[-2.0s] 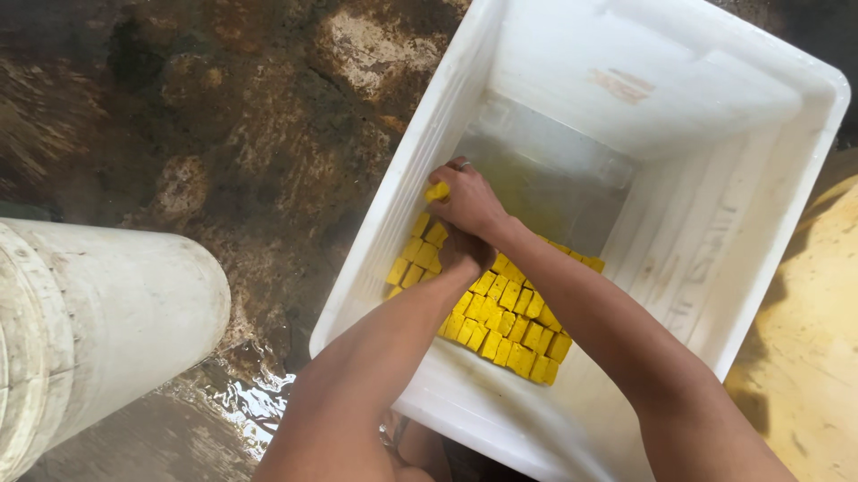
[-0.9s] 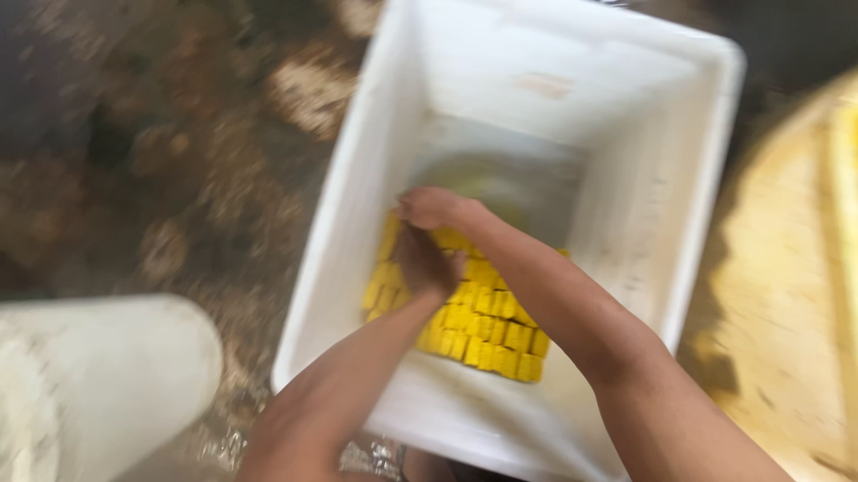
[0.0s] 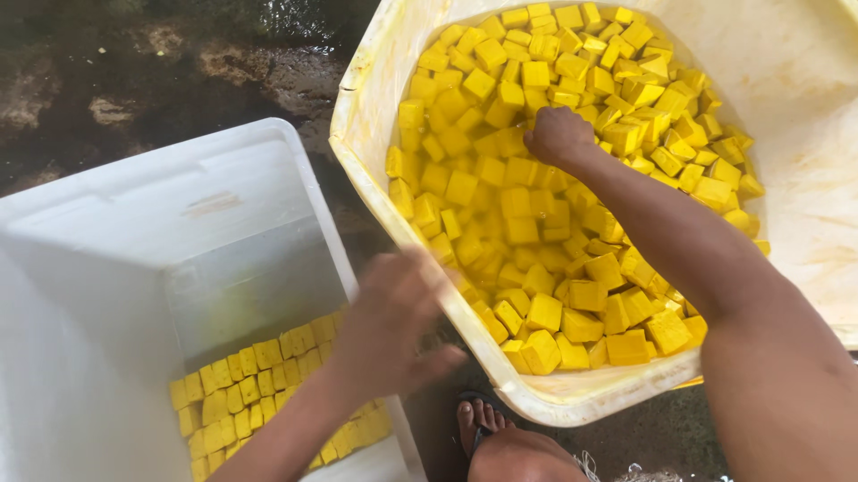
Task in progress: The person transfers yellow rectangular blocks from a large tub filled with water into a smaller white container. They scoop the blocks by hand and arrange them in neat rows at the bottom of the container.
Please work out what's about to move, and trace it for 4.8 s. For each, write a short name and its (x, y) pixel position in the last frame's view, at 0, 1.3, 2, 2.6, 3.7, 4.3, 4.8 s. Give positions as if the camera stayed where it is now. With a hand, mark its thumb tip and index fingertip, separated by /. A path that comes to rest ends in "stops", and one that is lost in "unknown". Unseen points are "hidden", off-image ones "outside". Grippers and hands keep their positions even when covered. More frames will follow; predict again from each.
stack of yellow blocks: hidden hidden (497, 175) (465, 187) (485, 184) (470, 184) (487, 209)
left hand: (454, 343)/(439, 278) (490, 368)/(489, 301) stops
right hand: (522, 139)/(544, 135) (497, 158)/(521, 134) (495, 193)/(496, 158) (482, 208)/(455, 182) (470, 197)/(496, 172) (451, 200)/(485, 164) (481, 226)/(492, 175)

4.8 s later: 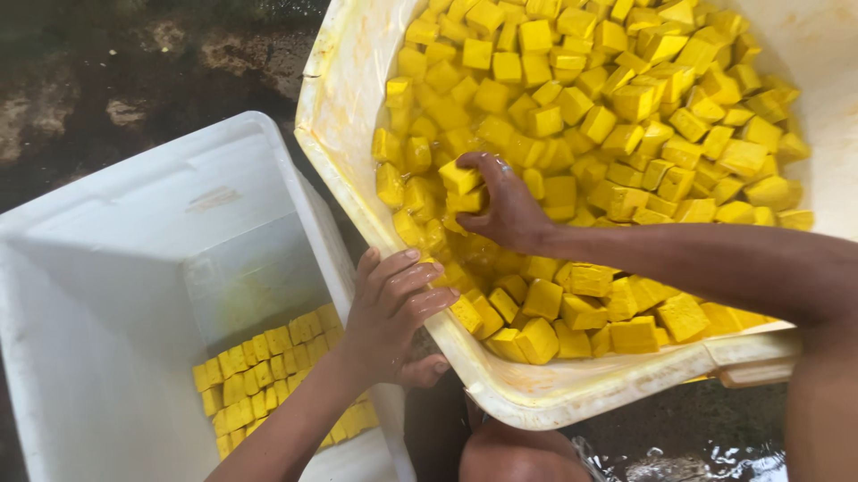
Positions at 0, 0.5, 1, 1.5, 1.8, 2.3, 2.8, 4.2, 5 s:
stack of yellow blocks: (463, 187) (453, 191) (454, 193) (450, 179) (342, 65) (191, 307) (310, 278) (297, 298) (297, 298)
left hand: (452, 358)/(449, 290) (450, 359)/(447, 292) (451, 358)/(448, 291) (454, 360)/(448, 291) (359, 310)/(339, 262) (152, 298)/(156, 281) (313, 299)/(309, 273) (339, 317)/(328, 276) (416, 329)/(415, 301)
right hand: (458, 206)/(464, 150) (455, 228)/(458, 171) (452, 237)/(452, 166) (450, 195)/(453, 134) outside/(329, 4) (217, 325)/(164, 285) (321, 288)/(303, 289) (326, 179)/(307, 141) (484, 182)/(474, 153)

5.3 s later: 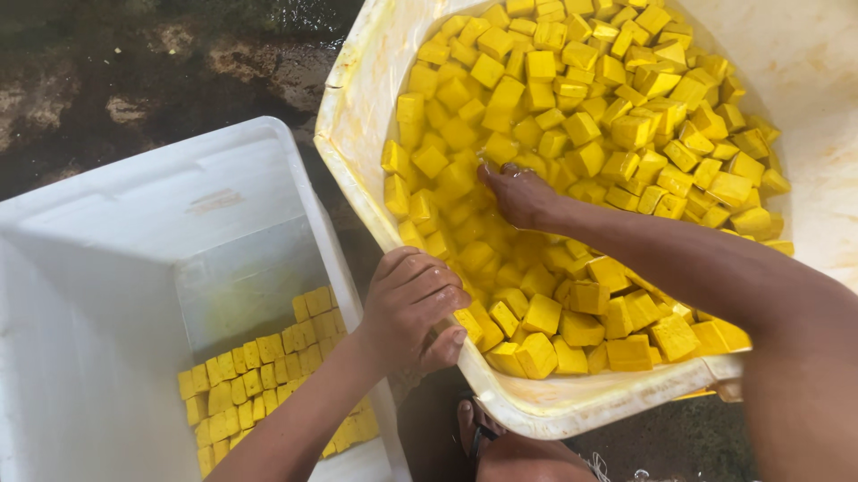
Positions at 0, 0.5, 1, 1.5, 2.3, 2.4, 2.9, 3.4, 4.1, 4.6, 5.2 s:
long stack of yellow blocks: hidden hidden (471, 132) (453, 177) (429, 171) (422, 170) (427, 178) (419, 184) (418, 196) (431, 177) (363, 102)
left hand: (465, 327)/(462, 302) (467, 328)/(465, 302) (466, 324)/(463, 299) (471, 322)/(466, 298) (473, 321)/(467, 297) (472, 323)/(466, 298) (475, 319)/(468, 295) (475, 321)/(468, 295) (473, 322)/(468, 295) (474, 323)/(468, 296) (223, 240)/(268, 179)
right hand: (498, 197)/(482, 169) (504, 158)/(495, 125) (480, 158)/(479, 122) (481, 203)/(449, 179) (416, 208)/(424, 145) (421, 198)/(427, 137) (430, 212)/(417, 146) (422, 224)/(406, 156) (432, 237)/(409, 170) (435, 219)/(425, 143) (368, 133)/(356, 59)

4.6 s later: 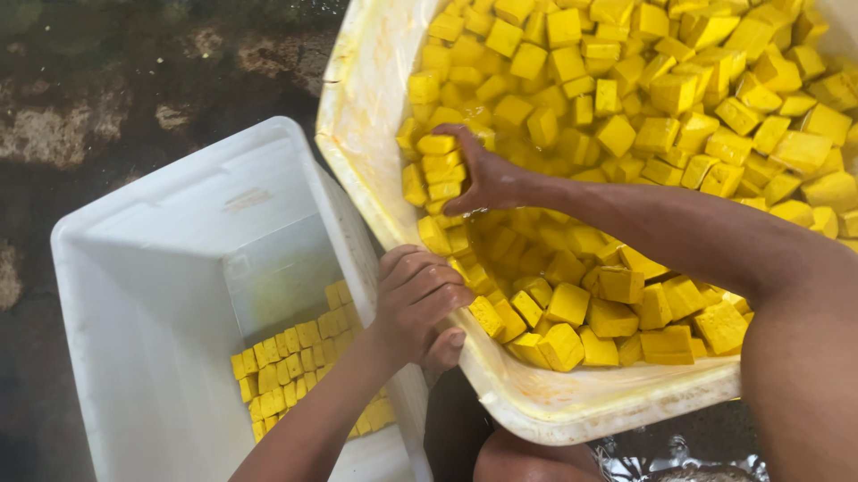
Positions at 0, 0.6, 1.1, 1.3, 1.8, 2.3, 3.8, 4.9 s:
long stack of yellow blocks: (441, 170) (292, 133) outside outside outside (190, 314) (264, 326) (264, 326)
left hand: (464, 328)/(464, 298) (207, 249)/(263, 184) outside outside/(19, 337) outside/(56, 301) (222, 301)/(223, 291) (294, 311)/(296, 291) (329, 305)/(291, 267)
right hand: (447, 213)/(434, 135) (348, 134)/(331, 59) (32, 388)/outside (16, 397)/outside (54, 371)/outside (244, 311)/(192, 261) (187, 286)/(159, 261) (581, 148)/(570, 127)

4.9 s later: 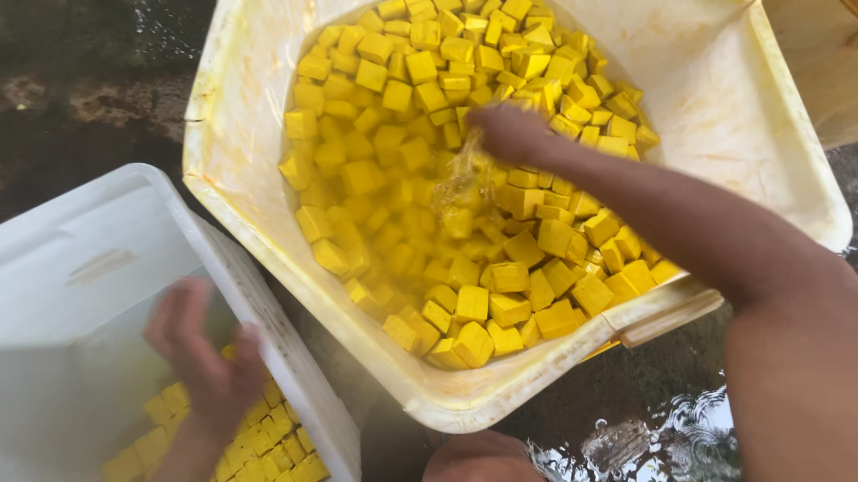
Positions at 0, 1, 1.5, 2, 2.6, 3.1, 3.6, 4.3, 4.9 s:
stack of yellow blocks: hidden (472, 166) (474, 176) (473, 161) (459, 172) (437, 182) (433, 197) (56, 349) (125, 390)
left hand: (258, 330)/(204, 294) (425, 381)/(422, 311) (423, 381)/(422, 318) (426, 380)/(424, 319) (427, 379)/(424, 322) (427, 382)/(425, 325) (428, 382)/(425, 328) outside outside/(0, 354)
right hand: (483, 144)/(470, 127) (476, 189)/(467, 153) (489, 199)/(466, 170) (483, 187)/(479, 150) (474, 193)/(464, 162) (439, 212)/(444, 155) (438, 220)/(435, 166) (118, 385)/(82, 335) (137, 398)/(96, 366)

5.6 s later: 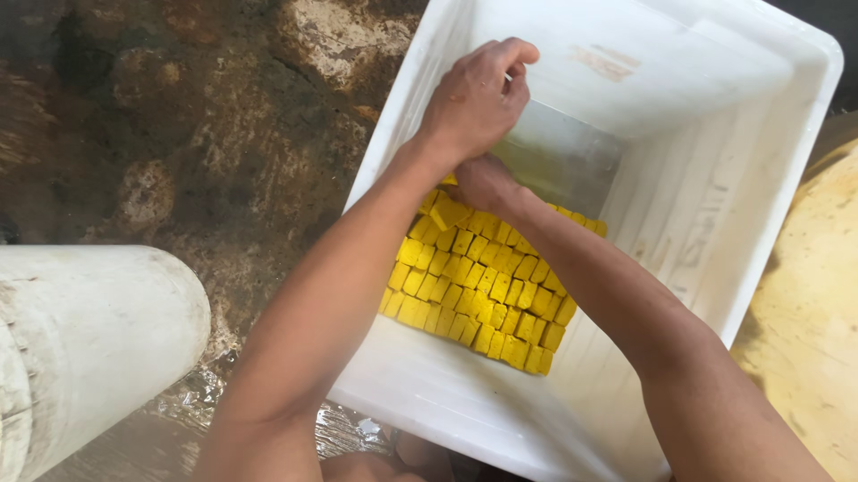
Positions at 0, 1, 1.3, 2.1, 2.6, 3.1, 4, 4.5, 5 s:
small handful of yellow blocks: hidden hidden hidden hidden hidden hidden hidden outside (822, 415)
left hand: (517, 76)/(528, 56) (533, 104)/(540, 76) (524, 109)/(533, 86) (482, 170)/(449, 164) (480, 170)/(447, 165) (577, 276)/(606, 239) outside outside outside
right hand: (455, 194)/(450, 162) (434, 169)/(436, 139) (443, 170)/(441, 143) (615, 186)/(604, 166) (593, 199)/(594, 192) (749, 185)/(736, 122) outside outside (808, 440)/(827, 383)

